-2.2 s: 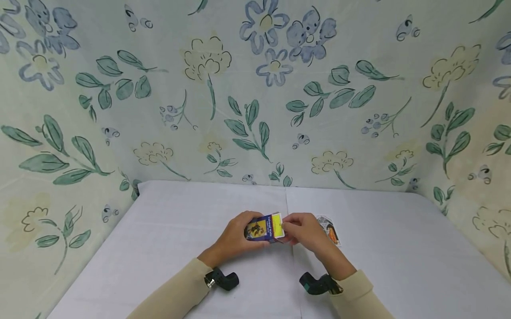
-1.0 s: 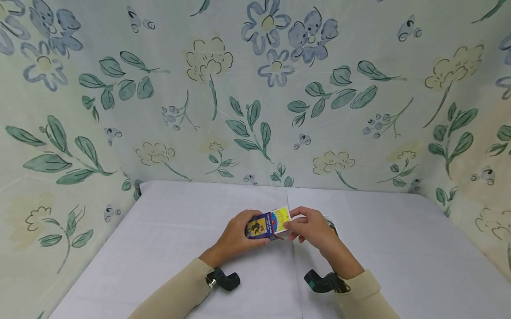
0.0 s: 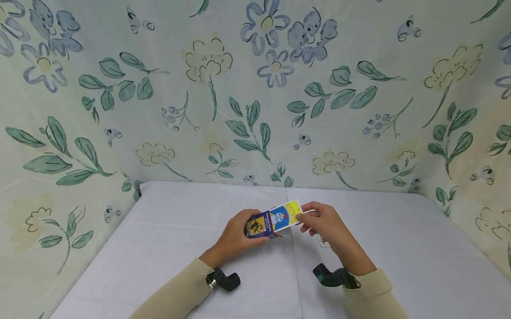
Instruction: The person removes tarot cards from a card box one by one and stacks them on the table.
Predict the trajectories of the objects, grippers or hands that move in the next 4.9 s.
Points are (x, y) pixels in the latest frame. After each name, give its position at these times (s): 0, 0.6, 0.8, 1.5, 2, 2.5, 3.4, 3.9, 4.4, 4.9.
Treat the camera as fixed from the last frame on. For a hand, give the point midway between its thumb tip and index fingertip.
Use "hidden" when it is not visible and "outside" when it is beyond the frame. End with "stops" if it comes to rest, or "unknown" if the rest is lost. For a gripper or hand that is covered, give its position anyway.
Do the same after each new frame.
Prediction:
yellow and blue tarot card: (282, 217) (288, 214) (291, 212) (302, 217) (317, 223) (326, 228) (325, 225) (330, 222) (330, 225) (330, 229)
right hand: (302, 214) (310, 210) (313, 209) (320, 205) (326, 204) (331, 206) (335, 217) (339, 216) (339, 219) (337, 223)

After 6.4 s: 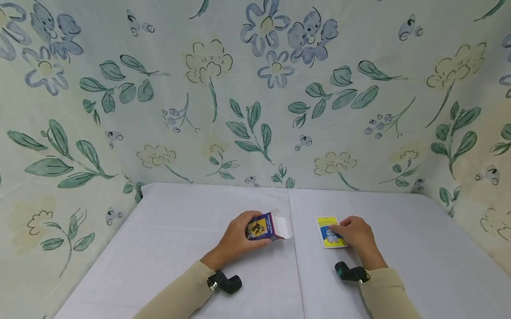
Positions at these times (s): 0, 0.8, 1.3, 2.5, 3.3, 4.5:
right hand: (343, 230) (343, 232) (343, 232) (333, 220) (314, 216) (290, 225)

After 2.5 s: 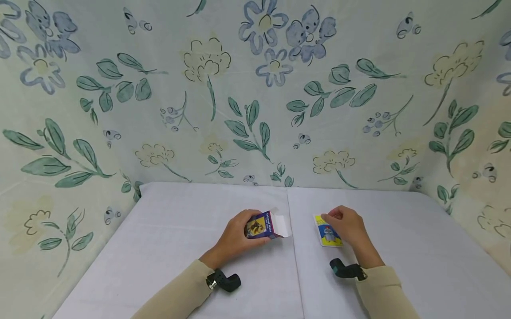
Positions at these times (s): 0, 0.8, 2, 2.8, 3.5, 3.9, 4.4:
right hand: (332, 218) (313, 214) (288, 223) (282, 228) stops

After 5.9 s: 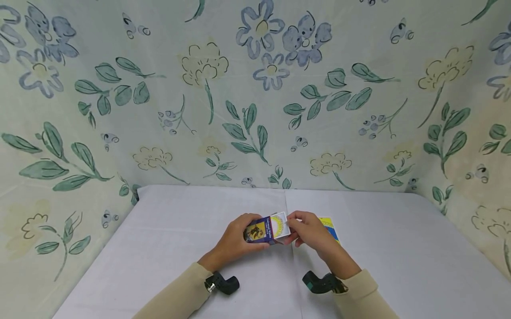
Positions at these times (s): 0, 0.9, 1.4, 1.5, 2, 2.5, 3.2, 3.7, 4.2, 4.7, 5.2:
white tarot card with yellow arc: (279, 225) (280, 221) (283, 219) (285, 217) (292, 213) (298, 211) (307, 218) (309, 218) (310, 217) (309, 221) (317, 217)
right hand: (290, 223) (289, 226) (298, 222) (300, 220) (310, 212) (316, 209) (321, 206) (321, 205) (323, 205) (320, 213) (328, 211)

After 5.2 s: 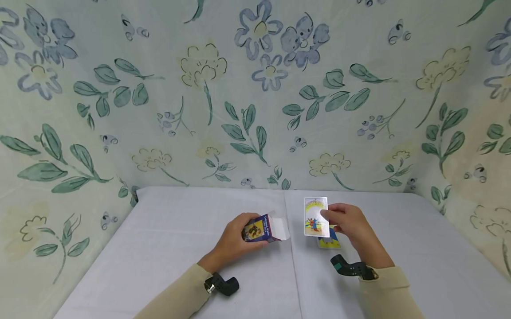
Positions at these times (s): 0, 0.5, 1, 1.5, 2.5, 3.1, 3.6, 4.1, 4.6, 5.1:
white tarot card with yellow arc: (316, 217) (323, 218) (327, 221) (327, 226) (326, 231) stops
right hand: (328, 211) (335, 211) (338, 214) (338, 220) (339, 226) stops

